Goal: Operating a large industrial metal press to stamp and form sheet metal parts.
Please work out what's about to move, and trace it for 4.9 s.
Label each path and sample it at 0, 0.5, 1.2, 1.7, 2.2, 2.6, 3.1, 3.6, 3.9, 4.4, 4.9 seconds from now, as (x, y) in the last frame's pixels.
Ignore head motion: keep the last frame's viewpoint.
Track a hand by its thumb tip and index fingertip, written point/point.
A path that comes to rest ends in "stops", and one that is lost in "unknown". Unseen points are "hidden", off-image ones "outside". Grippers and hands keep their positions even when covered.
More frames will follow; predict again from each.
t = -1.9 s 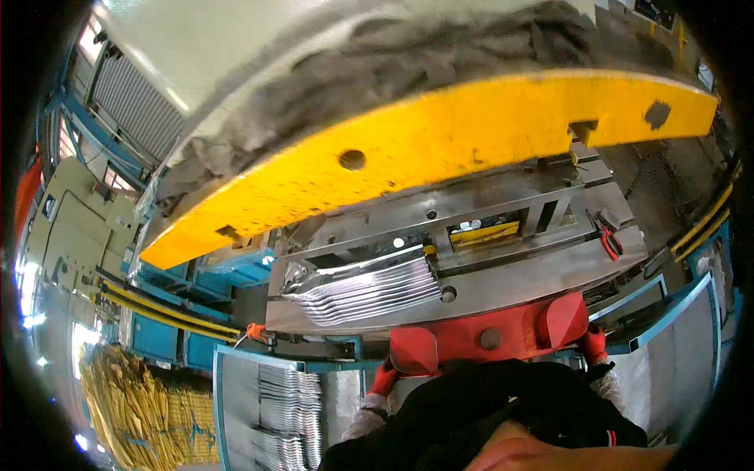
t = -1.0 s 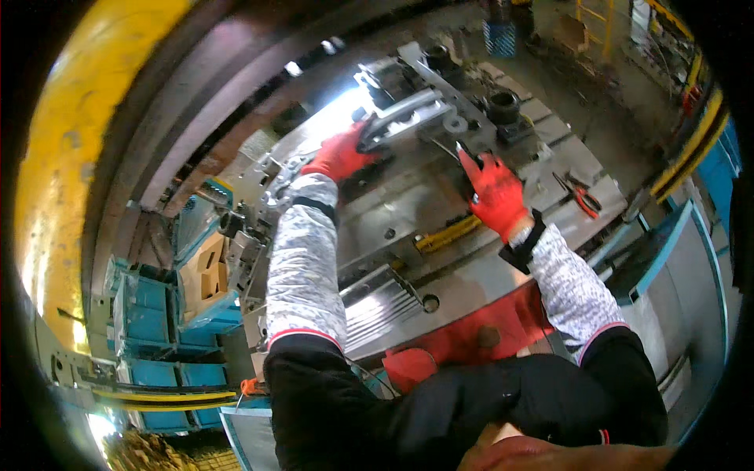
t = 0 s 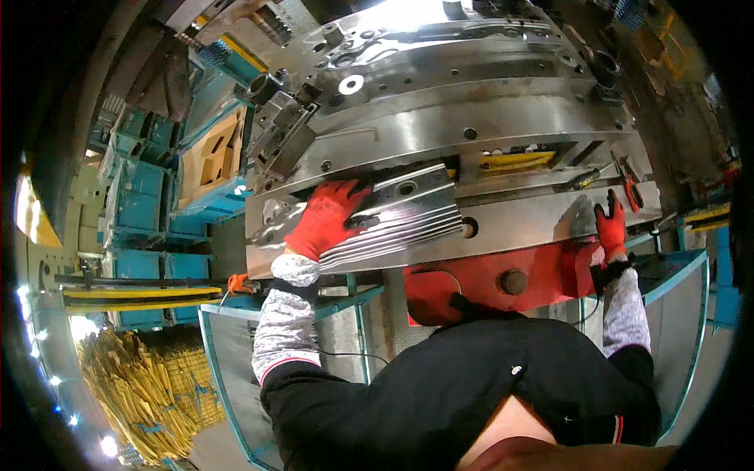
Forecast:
metal hex key: (351, 132) (351, 132) (378, 152) (370, 139) (353, 38) (329, 34) hidden hidden hidden hidden (486, 190)
left hand: (364, 230)/(368, 187) (344, 207)/(340, 171) (365, 177)/(365, 154) (373, 161)/(363, 133) (338, 191)/(308, 165) (344, 336)/(329, 328) (367, 346)/(356, 340) (388, 353)/(379, 347) (394, 352)/(386, 345) (392, 350)/(385, 341) (398, 345)/(393, 337)
right hand: (598, 207)/(611, 190) (561, 221)/(560, 183) (412, 164)/(386, 152) (384, 134)/(382, 126) (362, 39)/(362, 37) (335, 32)/(339, 30) (325, 47)/(331, 40) (326, 49)/(331, 39) (329, 45)/(332, 41) (357, 7)/(356, 11) (531, 170)/(521, 167)

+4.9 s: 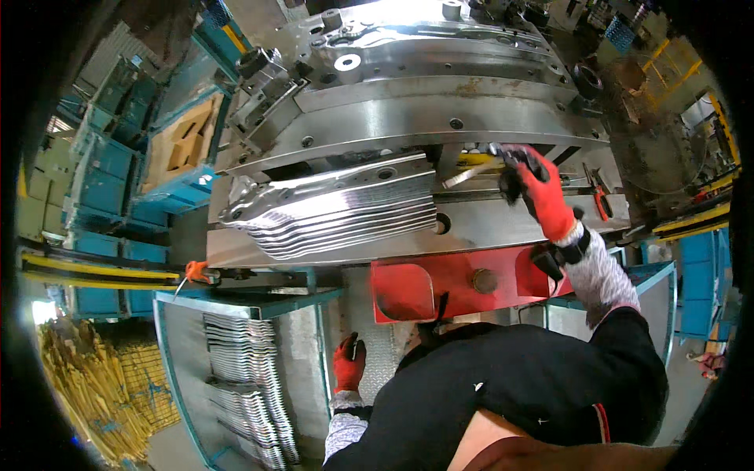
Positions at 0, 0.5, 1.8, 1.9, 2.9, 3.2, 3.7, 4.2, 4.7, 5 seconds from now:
stamped metal part with holes: (328, 191) (328, 191) (328, 191) (328, 191) (337, 205) (330, 205) (320, 223) (295, 284) (231, 337) (221, 351)
stack of stamped metal parts with holes: (344, 225) (344, 225) (344, 225) (344, 225) (352, 233) (345, 236) (342, 244) (321, 289) (250, 327) (226, 329)
metal hex key: (471, 173) (367, 87) (357, 102) (357, 102) (357, 102) (357, 102) (357, 102) hidden hidden hidden
left hand: (361, 344)/(356, 336) (372, 377)/(364, 370) (247, 188)/(257, 176) (247, 187)/(257, 177) (257, 227)/(270, 211) (265, 215)/(278, 210) (284, 228)/(298, 218) (251, 313)/(256, 275) (207, 385)/(207, 352) (230, 371)/(230, 360)
right hand: (514, 161)/(502, 159) (400, 106)/(397, 85) (341, 286)/(353, 264) (339, 286)/(350, 265) (353, 269)/(350, 260) (331, 267)/(336, 251) (346, 264)/(334, 269) (343, 307)/(335, 303) (282, 333)/(276, 321) (242, 329)/(240, 322)

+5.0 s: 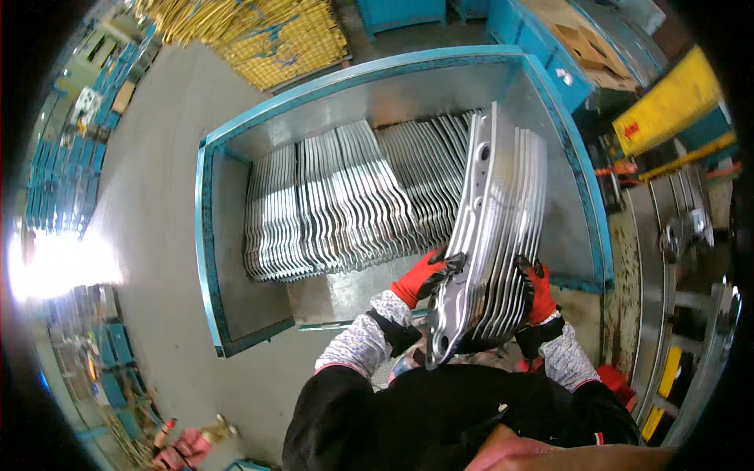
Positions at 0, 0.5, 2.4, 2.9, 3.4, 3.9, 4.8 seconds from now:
stamped metal part with holes: (471, 235) (432, 181) hidden hidden hidden hidden hidden
stack of stamped metal parts with holes: (504, 238) (468, 180) hidden hidden hidden hidden hidden
left hand: (448, 263)/(455, 248) (435, 211)/(418, 198) (473, 268)/(486, 263) (463, 368)/(477, 367) (462, 433)/(468, 433) (445, 464)/(447, 462) (445, 465)/(444, 457)
right hand: (518, 276)/(517, 261) (487, 181)/(485, 178) (472, 383)/(473, 384) (390, 457)/(381, 457) outside outside outside

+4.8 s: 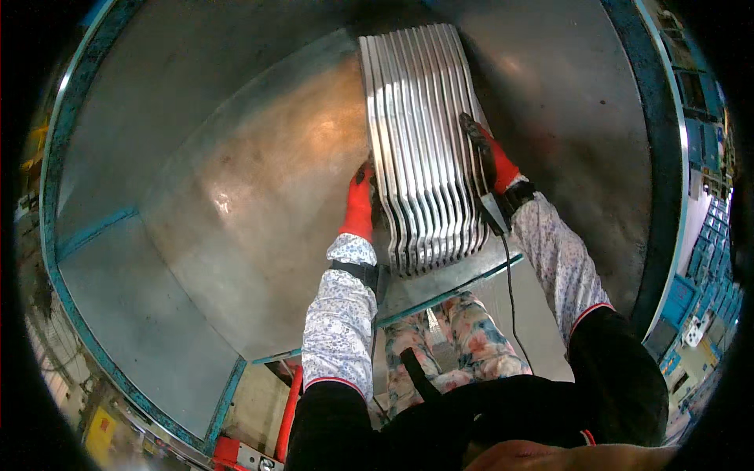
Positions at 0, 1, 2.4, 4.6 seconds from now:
stack of unpierced metal blanks: (424, 147) (344, 169) outside (183, 428)
formed sheet metal part: hidden hidden (203, 454) (171, 414)
left hand: (372, 165)/(372, 162) (344, 266)/(319, 250) outside outside
right hand: (474, 130)/(461, 126) (411, 123)/(392, 141) (231, 432)/(229, 428) (190, 406)/(180, 389)

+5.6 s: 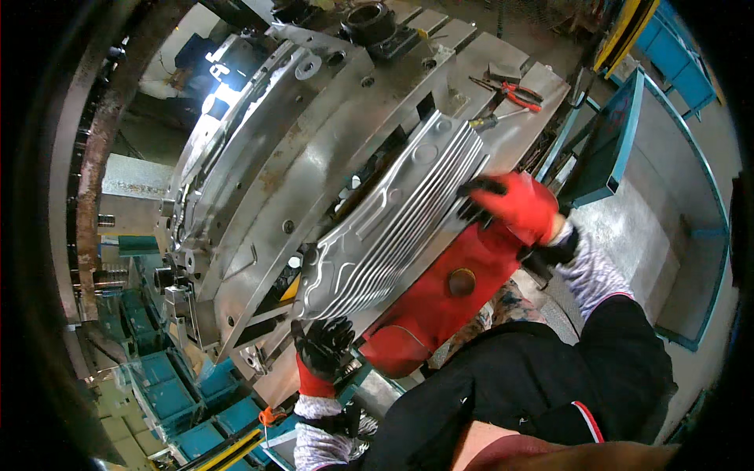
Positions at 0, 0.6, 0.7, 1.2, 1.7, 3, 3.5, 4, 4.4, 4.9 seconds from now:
formed sheet metal part: (379, 215) (387, 193) (391, 193) (389, 193) (385, 209) (228, 138) (239, 141) (223, 148) stops
screwdriver with black and yellow handle: (492, 119) (488, 135) (491, 134) (482, 138) (513, 91) (542, 154) (547, 156) (593, 150) hidden hidden
left hand: (295, 322)/(323, 308) (397, 239)/(357, 191) (399, 234)/(361, 183) (397, 233)/(366, 180) (404, 275)/(352, 203) (251, 148)/(231, 104) (262, 145)/(235, 112) (264, 250)/(219, 226) (395, 358)/(388, 346) (399, 342)/(394, 338)
right hand: (477, 197)/(472, 183) (496, 126)/(488, 116) (499, 132)/(492, 120) (499, 148)/(487, 132) (527, 86)/(521, 51) (552, 167)/(545, 145) (558, 170)/(550, 152) (591, 170)/(594, 155) (546, 198)/(544, 201) (535, 192)/(532, 192)

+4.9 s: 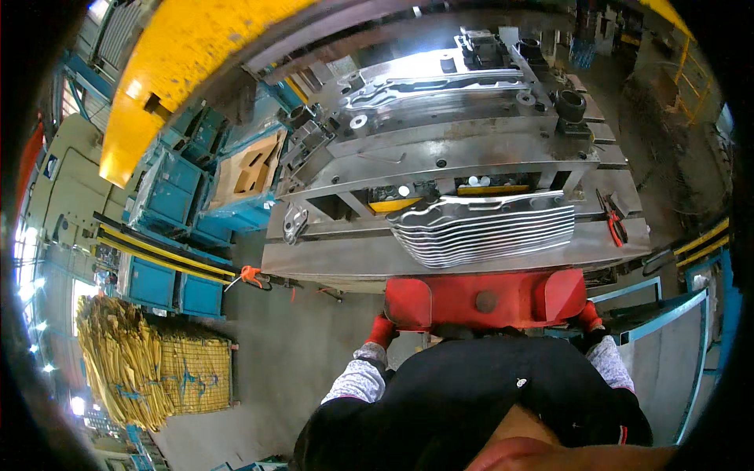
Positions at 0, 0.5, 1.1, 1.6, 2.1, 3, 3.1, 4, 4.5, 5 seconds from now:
stack of unpierced metal blanks: (485, 234) (485, 234) (485, 234) (485, 234) (485, 234) (485, 234) (485, 234) (494, 243) (500, 250) (527, 227)
formed sheet metal part: (436, 87) (436, 87) (436, 87) (449, 82) (420, 110) (368, 249) (370, 248) (354, 244) stops
screwdriver with black and yellow handle: hidden hidden (532, 143) (522, 126) (536, 152) (561, 254) (564, 253) (591, 251) (592, 263) (610, 247)
left hand: (399, 313)/(397, 309) (395, 314)/(394, 311) (373, 156)/(360, 122) (448, 107)/(449, 71) (400, 142)/(407, 84) (354, 271)/(356, 240) (355, 270)/(357, 240) (414, 262)/(406, 241) (420, 256)/(422, 244) (436, 244)/(432, 222)
right hand: (572, 300)/(569, 300) (568, 301)/(569, 295) (540, 184)/(552, 144) (525, 159)/(535, 126) (537, 161)/(547, 131) (559, 283)/(574, 256) (558, 282)/(573, 256) (593, 245)/(589, 244) (595, 261)/(595, 250) (622, 236)/(616, 231)

